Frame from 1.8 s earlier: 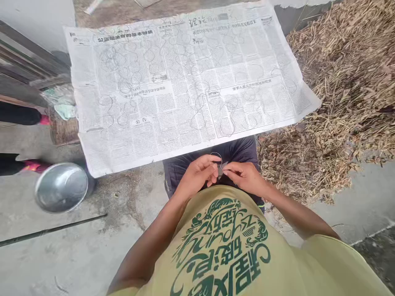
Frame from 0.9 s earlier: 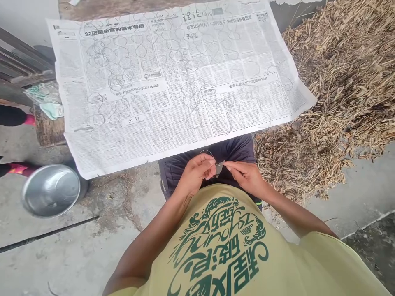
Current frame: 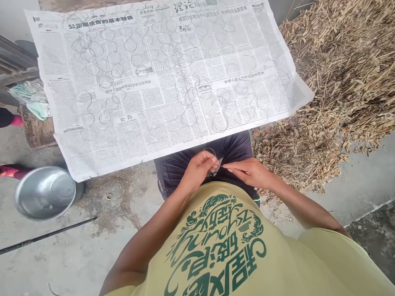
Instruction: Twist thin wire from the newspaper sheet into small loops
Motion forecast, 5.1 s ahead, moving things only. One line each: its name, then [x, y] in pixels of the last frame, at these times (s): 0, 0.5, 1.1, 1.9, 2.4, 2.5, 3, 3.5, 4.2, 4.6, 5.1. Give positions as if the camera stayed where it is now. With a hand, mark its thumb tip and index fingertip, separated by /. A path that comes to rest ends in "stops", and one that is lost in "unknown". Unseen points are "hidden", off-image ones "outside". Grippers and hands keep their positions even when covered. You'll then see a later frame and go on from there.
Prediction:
right hand: [231, 170]/[221, 168] [233, 178]/[229, 180] [237, 179]/[241, 184] [238, 173]/[230, 167] [233, 160]/[226, 166] [230, 159]/[225, 164] [229, 160]/[222, 156] [229, 162]/[218, 155] [225, 157]/[223, 149] [223, 155]/[220, 160] [226, 161]/[216, 158]

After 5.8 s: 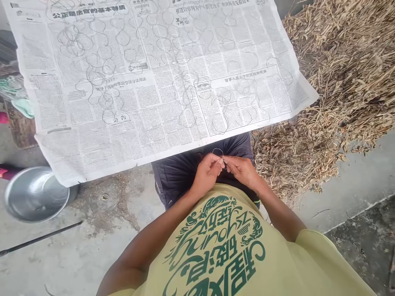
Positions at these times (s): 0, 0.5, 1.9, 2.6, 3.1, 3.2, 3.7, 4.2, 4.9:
thin looped wire: [220, 154] [221, 151] [229, 163] [226, 167] [226, 168] [225, 168] [226, 165] [225, 163] [196, 132]
left hand: [224, 160]/[222, 165] [226, 156]/[223, 162] [231, 166]/[228, 171] [221, 170]/[224, 173] [218, 171]/[226, 172] [218, 171]/[225, 172] [219, 164]/[221, 157] [223, 168]/[224, 171] [171, 165]/[178, 159]
right hand: [227, 162]/[218, 162] [230, 159]/[225, 155] [232, 153]/[229, 159] [227, 155]/[222, 157] [232, 160]/[223, 161] [232, 160]/[223, 161] [232, 154]/[224, 154] [230, 153]/[223, 153] [195, 119]/[195, 125]

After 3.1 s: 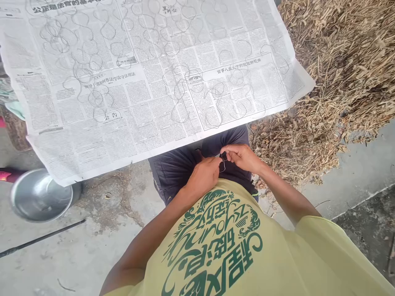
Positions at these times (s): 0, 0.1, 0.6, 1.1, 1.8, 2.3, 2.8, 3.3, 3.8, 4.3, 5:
thin looped wire: [223, 163] [222, 163] [223, 159] [221, 158] [188, 127] [118, 82] hidden hidden hidden hidden hidden
thin looped wire: [180, 106] [180, 106] [180, 106] [180, 106] [180, 106] [180, 106] [180, 106] [182, 95] [194, 76] [236, 65] [259, 67]
left hand: [215, 166]/[223, 166] [215, 166]/[222, 167] [215, 159]/[218, 152] [219, 162]/[221, 166] [163, 161]/[171, 155] [163, 174]/[170, 170] [172, 172]/[179, 168] [187, 174]/[195, 173] [187, 172]/[195, 170] [197, 169]/[202, 166] [200, 169]/[206, 166]
right hand: [228, 154]/[219, 155] [228, 154]/[220, 156] [228, 148]/[220, 149] [225, 147]/[219, 148] [185, 112]/[186, 119] [111, 65]/[114, 71] [184, 78]/[192, 86] [177, 82]/[183, 87] [193, 56]/[196, 63] [233, 26]/[241, 41] [267, 30]/[276, 37]

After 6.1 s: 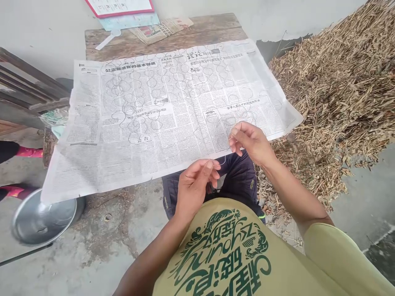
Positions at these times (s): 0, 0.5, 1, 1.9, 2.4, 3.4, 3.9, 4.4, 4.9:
thin looped wire: [225, 155] [220, 163] [218, 165] [213, 167] [214, 168] [219, 165] [216, 167] [215, 167] [215, 185]
left hand: [212, 163]/[217, 165] [212, 164]/[217, 164] [213, 162]/[218, 164] [213, 162]/[215, 168] [213, 160]/[215, 168] [215, 170]/[219, 169] [214, 169]/[216, 168] [214, 169]/[216, 172] [221, 185]/[219, 188]
right hand: [229, 130]/[234, 139] [221, 144]/[223, 154] [217, 149]/[222, 160] [215, 158]/[218, 165] [215, 158]/[218, 166] [222, 171]/[217, 180] [220, 171]/[216, 179] [218, 175]/[215, 179] [229, 178]/[218, 183]

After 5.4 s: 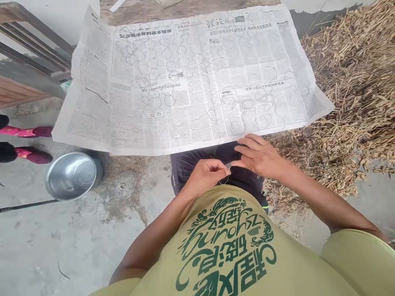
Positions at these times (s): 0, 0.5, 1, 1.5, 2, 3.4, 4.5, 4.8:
thin looped wire: [225, 175] [228, 175] [228, 170] [229, 166] [226, 162] [229, 157] [229, 168] [230, 164]
left hand: [232, 171]/[227, 176] [236, 171]/[229, 177] [234, 164]/[230, 171] [232, 166]/[227, 172] [227, 163]/[223, 169] [225, 162]/[223, 167] [234, 168]/[228, 173] [234, 166]/[228, 171]
right hand: [233, 163]/[244, 166] [233, 165]/[248, 170] [238, 156]/[239, 160] [249, 154]/[234, 153] unknown

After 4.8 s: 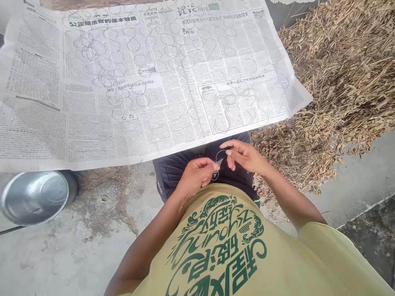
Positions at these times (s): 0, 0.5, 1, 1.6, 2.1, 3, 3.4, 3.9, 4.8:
thin looped wire: [217, 164] [220, 164] [219, 164] [219, 162] [219, 163] [222, 156] [221, 152] [219, 150] [219, 154]
left hand: [222, 165]/[216, 170] [220, 168]/[217, 174] [222, 168]/[218, 174] [220, 166]/[217, 172] [220, 166]/[217, 172] [222, 157]/[222, 162] [217, 160]/[220, 160] [218, 160]/[217, 160] [219, 165]/[218, 166]
right hand: [226, 152]/[220, 151] [233, 171]/[232, 173] [230, 172]/[236, 169] [233, 169]/[228, 167] [229, 170]/[229, 170] [225, 158]/[229, 161] [227, 157]/[227, 160] [224, 157]/[225, 160] [225, 149]/[222, 154]

